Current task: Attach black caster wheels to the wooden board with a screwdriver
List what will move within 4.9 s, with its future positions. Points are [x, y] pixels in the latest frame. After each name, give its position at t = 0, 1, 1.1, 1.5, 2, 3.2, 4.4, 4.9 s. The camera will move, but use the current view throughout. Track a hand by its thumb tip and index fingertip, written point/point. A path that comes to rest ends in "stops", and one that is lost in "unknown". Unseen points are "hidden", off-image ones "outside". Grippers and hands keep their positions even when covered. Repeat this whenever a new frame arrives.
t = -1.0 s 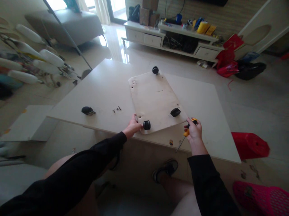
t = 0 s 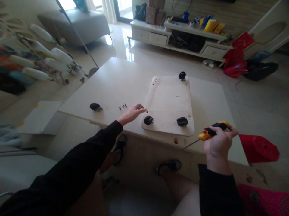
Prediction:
yellow and black screwdriver: [207, 134] [164, 106] [163, 106] [162, 107] [162, 106] [156, 107] [157, 106] [159, 107]
left hand: [146, 110]/[144, 111] [146, 122]/[149, 116] stops
right hand: [208, 127]/[226, 127] [161, 107]/[170, 96] [161, 107]/[169, 97] [160, 107]/[168, 97] [162, 106]/[169, 96] [157, 107]/[158, 95] [160, 106]/[160, 97] [163, 107]/[165, 97]

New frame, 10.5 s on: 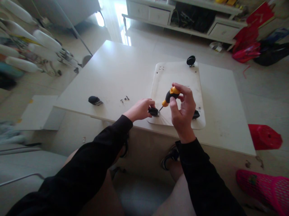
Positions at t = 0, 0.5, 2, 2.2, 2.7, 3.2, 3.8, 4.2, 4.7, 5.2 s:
yellow and black screwdriver: [167, 100] [168, 99] [167, 99] [168, 99] [168, 98] [177, 96] [181, 95] [178, 96] [179, 96] [182, 95]
black caster wheel: [154, 112] [153, 111] [153, 112] [153, 112] [153, 111] [152, 109] [149, 107] [149, 107] [148, 107] [138, 99]
left hand: [151, 117]/[153, 111] [151, 117]/[153, 110] [151, 117]/[152, 110] [151, 117]/[152, 110] [151, 116]/[152, 110] [151, 114]/[151, 108] [147, 111]/[147, 106] [147, 111]/[148, 106] [146, 111]/[148, 106] [138, 103]/[137, 99]
right hand: [170, 99]/[172, 85] [168, 98]/[173, 86] [168, 100]/[172, 86] [172, 100]/[176, 83] [171, 98]/[173, 81] [185, 96]/[195, 79] [190, 94]/[204, 81] [184, 96]/[195, 81] [187, 95]/[198, 81] [190, 95]/[204, 82]

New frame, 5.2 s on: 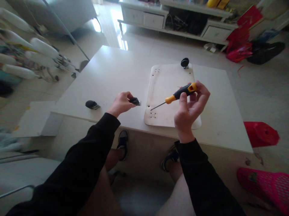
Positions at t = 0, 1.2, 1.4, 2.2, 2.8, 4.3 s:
yellow and black screwdriver: [175, 97] [172, 97] [170, 97] [171, 97] [205, 100] [200, 129]
black caster wheel: [135, 101] [101, 99] stops
small metal screw: [151, 110] [147, 109] [148, 111] [124, 103] hidden hidden
left hand: [135, 106]/[134, 101] [145, 112]/[146, 108] [150, 114]/[151, 113] [126, 104]/[126, 103] [154, 125]/[149, 109] [139, 120]/[147, 100]
right hand: [183, 96]/[194, 83] [178, 96]/[190, 85] [176, 96]/[187, 86] [175, 96]/[186, 87] [214, 97]/[232, 91] [197, 117]/[194, 113]

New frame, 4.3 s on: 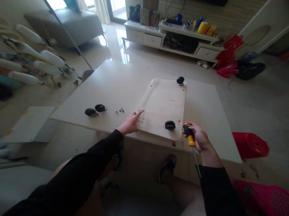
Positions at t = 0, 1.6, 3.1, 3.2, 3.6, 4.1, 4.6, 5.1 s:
light wooden board: [163, 107] [162, 108] [171, 104] [170, 105] [169, 109] stops
yellow and black screwdriver: [191, 139] [174, 145] [176, 141] [175, 143] [171, 151] [187, 110] [175, 110] [176, 111]
left hand: [134, 129]/[143, 110] [142, 125]/[135, 112] [152, 120]/[148, 103] [151, 120]/[147, 103] [143, 120]/[149, 108] [150, 122]/[155, 115] [152, 121]/[156, 114] [153, 120]/[155, 116]
right hand: [188, 127]/[185, 123] [170, 134]/[169, 128] [175, 131]/[176, 125] [172, 133]/[175, 126] [164, 139]/[164, 132] [192, 106]/[201, 100] [178, 106]/[186, 99] [180, 107]/[189, 100]

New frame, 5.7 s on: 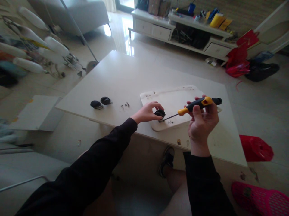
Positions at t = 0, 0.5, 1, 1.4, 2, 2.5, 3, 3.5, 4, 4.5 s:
yellow and black screwdriver: [188, 109] [187, 108] [180, 105] [178, 103] [177, 102] [178, 101] [178, 102] [177, 101] stops
left hand: [160, 117]/[164, 112] [160, 117]/[164, 112] [172, 116]/[172, 116] [172, 116]/[169, 115] [173, 116]/[169, 115] [172, 115]/[169, 116] stops
right hand: [193, 105]/[202, 98] [192, 104]/[201, 96] [179, 105]/[193, 92] [173, 106]/[188, 98] [170, 106]/[181, 99] [170, 106]/[181, 99] [169, 106]/[180, 100] [173, 106]/[183, 100] [171, 107]/[181, 100] [168, 106]/[179, 100]

